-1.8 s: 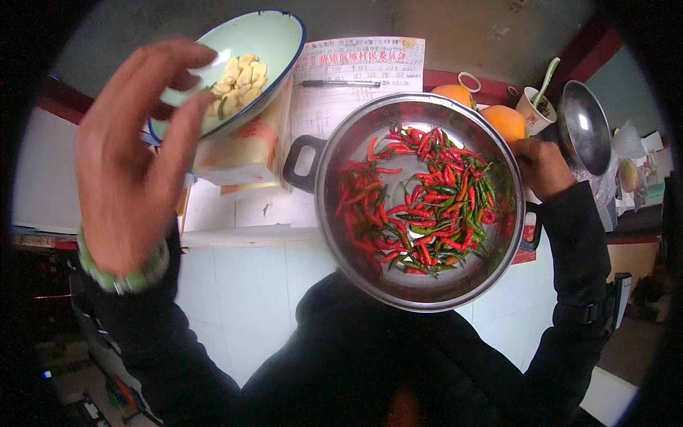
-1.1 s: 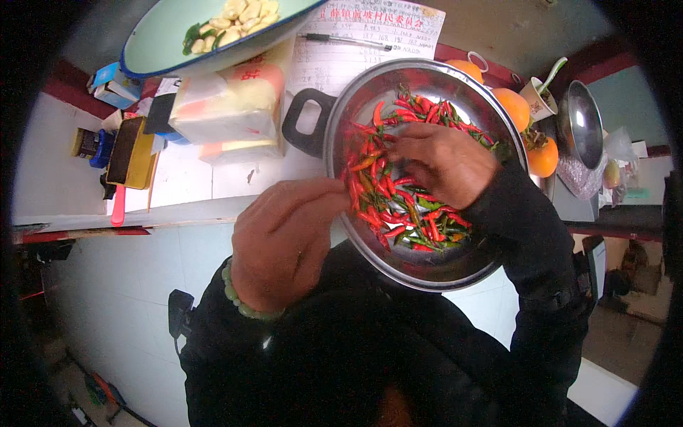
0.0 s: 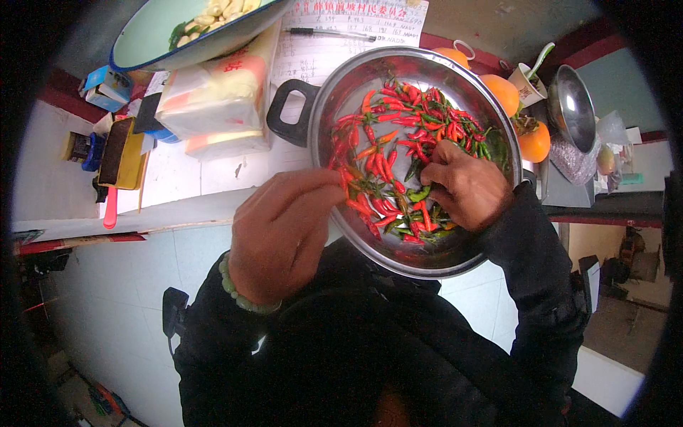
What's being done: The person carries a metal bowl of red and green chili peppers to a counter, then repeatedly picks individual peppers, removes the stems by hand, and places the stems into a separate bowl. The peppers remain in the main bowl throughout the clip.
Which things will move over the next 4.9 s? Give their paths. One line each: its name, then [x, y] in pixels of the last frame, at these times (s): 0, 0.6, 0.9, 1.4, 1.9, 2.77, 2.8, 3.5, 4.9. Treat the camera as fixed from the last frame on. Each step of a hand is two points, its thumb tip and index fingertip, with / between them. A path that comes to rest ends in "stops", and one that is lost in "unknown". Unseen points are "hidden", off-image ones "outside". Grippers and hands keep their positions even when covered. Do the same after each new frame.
plump light green chili pepper: [419, 194] [452, 174] [443, 181] [451, 165] [430, 147] [373, 109] [369, 106] [303, 170] [321, 144]
left hand: [317, 211]/[336, 192] [424, 183]/[437, 170] [432, 184]/[444, 170] [446, 167]/[458, 155] [482, 158]/[514, 152] [383, 107]/[406, 115] [379, 109]/[401, 116] [293, 135]/[329, 125] [356, 152]/[379, 142]
right hand: [441, 198]/[432, 179] [459, 187]/[438, 187] [459, 193]/[440, 200] [464, 181]/[455, 179] [507, 142]/[501, 149] [489, 204]/[479, 213] [483, 210]/[474, 219] [408, 187]/[392, 170] [455, 150]/[445, 122]

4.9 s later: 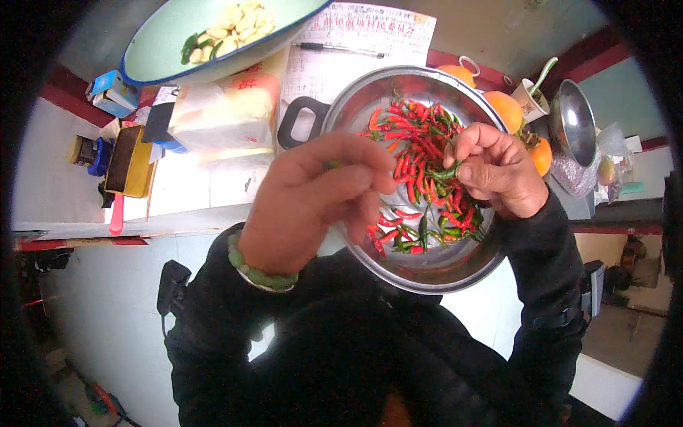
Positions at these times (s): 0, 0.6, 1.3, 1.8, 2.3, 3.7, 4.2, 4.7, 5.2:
plump light green chili pepper: [333, 165] [394, 175] hidden hidden hidden hidden hidden hidden hidden
green chili pepper: [444, 173] [441, 182] [430, 140] hidden hidden hidden hidden hidden hidden
left hand: [367, 174]/[388, 164] [435, 187]/[422, 184] [411, 149]/[423, 139] [343, 127]/[375, 128] [391, 151]/[405, 146] [299, 48]/[304, 50] [179, 15]/outside [338, 180]/[379, 155] [294, 201]/[313, 179]
right hand: [459, 170]/[450, 142] [457, 186]/[460, 174] [523, 136]/[508, 145] [433, 197]/[418, 184] [456, 153]/[449, 153] [528, 160]/[520, 167] [557, 208]/[550, 209] [518, 153]/[510, 154] [525, 138]/[515, 123]

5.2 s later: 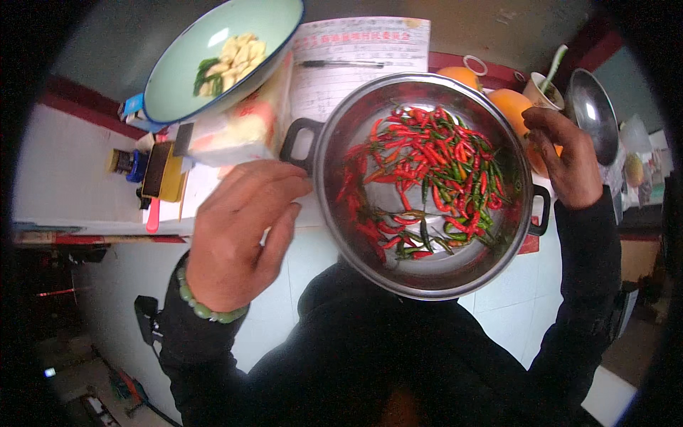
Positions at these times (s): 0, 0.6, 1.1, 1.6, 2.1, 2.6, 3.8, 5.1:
dark green chili pepper: [425, 190] [416, 182] [408, 175] [399, 179] [394, 172] [278, 194] hidden hidden
dark green chili pepper: [425, 234] [425, 234] [425, 234] [425, 234] [425, 234] [425, 234] [372, 219] [394, 169]
left hand: [288, 208]/[301, 190] [321, 221]/[327, 206] [359, 190]/[365, 169] [401, 191]/[390, 191] [383, 183]/[380, 180] [272, 195]/[295, 181] [308, 202]/[324, 202] [375, 162]/[388, 153]
right hand: [533, 138]/[521, 122] [393, 184]/[379, 173] [426, 156]/[418, 149] [434, 176]/[428, 169] [454, 147]/[445, 146] [402, 172]/[390, 171] [396, 222]/[392, 209] [462, 192]/[450, 189]

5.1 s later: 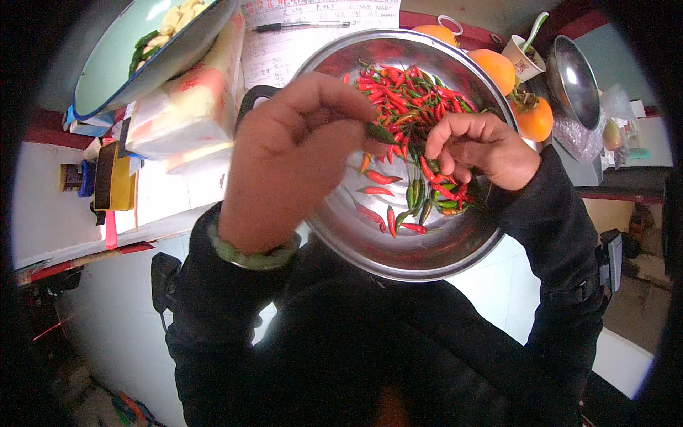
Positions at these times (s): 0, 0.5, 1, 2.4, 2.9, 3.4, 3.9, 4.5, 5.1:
slender green chili pepper: [401, 220] [399, 216] [414, 170] [466, 137] [469, 165] [543, 203] [382, 144] hidden hidden
left hand: [354, 127]/[368, 115] [346, 130]/[369, 110] [344, 120]/[369, 111] [411, 150]/[416, 138] [405, 152]/[408, 152] [453, 190]/[451, 176] [357, 121]/[373, 120] [344, 150]/[346, 153] [87, 42]/[100, 32]
right hand: [449, 157]/[434, 155] [431, 210]/[417, 196] [446, 169]/[450, 169] [441, 169]/[424, 162] [437, 177]/[431, 174] [480, 194]/[474, 189] [554, 173]/[547, 173] [486, 103]/[480, 101] [519, 92]/[513, 89]

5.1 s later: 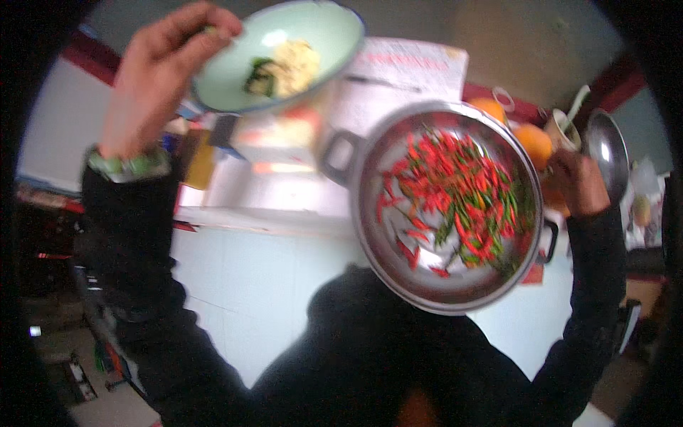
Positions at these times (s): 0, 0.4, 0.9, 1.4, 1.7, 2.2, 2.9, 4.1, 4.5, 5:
green chili pepper: hidden hidden [440, 237] [443, 215] [455, 203] [452, 195] hidden hidden hidden hidden
green chili pepper: hidden hidden hidden hidden hidden hidden hidden [461, 253] [450, 252] [477, 233]
left hand: [216, 45]/[225, 40] [232, 71]/[247, 51] [339, 168]/[366, 141] [442, 219]/[438, 216] [449, 211]/[437, 207] [438, 197]/[446, 208] [394, 167]/[412, 178] [397, 180]/[407, 186] [399, 181]/[407, 187] [438, 214]/[444, 213]
right hand: [553, 167]/[549, 164] [492, 217]/[476, 209] [460, 229]/[452, 223] [466, 217]/[464, 208] [476, 207]/[473, 200] [533, 202]/[511, 191] [479, 261]/[466, 250] [497, 233]/[492, 226] [461, 258]/[455, 241] [475, 242]/[470, 228]

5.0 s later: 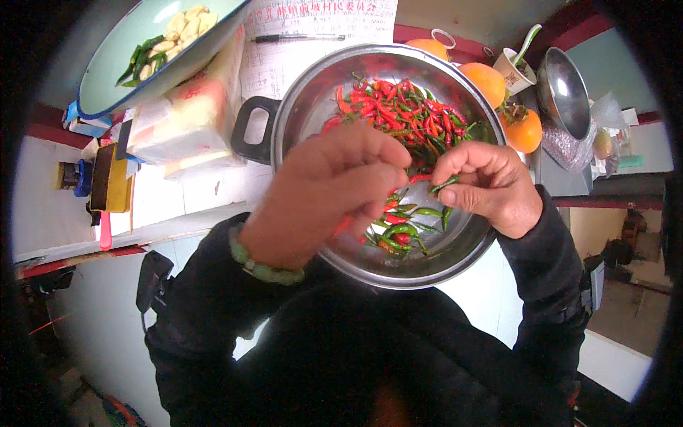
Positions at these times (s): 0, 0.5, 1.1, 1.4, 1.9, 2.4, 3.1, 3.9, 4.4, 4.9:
green chili pepper: [443, 186] [439, 170] [444, 250] [384, 185] hidden hidden hidden hidden hidden hidden
bright green chili pepper: [445, 218] [445, 218] [445, 218] [445, 218] [445, 218] [445, 218] [442, 172] [418, 173] [420, 178] [431, 190]
left hand: [393, 173]/[399, 169] [427, 178]/[416, 188] [428, 254]/[422, 251] [367, 195]/[384, 190] [305, 139]/[332, 159] [299, 123]/[323, 148] [410, 172]/[410, 166] [423, 171]/[416, 175] [424, 185]/[417, 181] [434, 174]/[424, 181]
right hand: [442, 197]/[432, 181] [449, 182]/[447, 167] [457, 244]/[467, 243] [532, 179]/[520, 165] [468, 193]/[464, 182] [466, 155]/[460, 147] [454, 200]/[449, 198] [443, 194]/[432, 188] [441, 202]/[434, 198] [468, 192]/[456, 194]

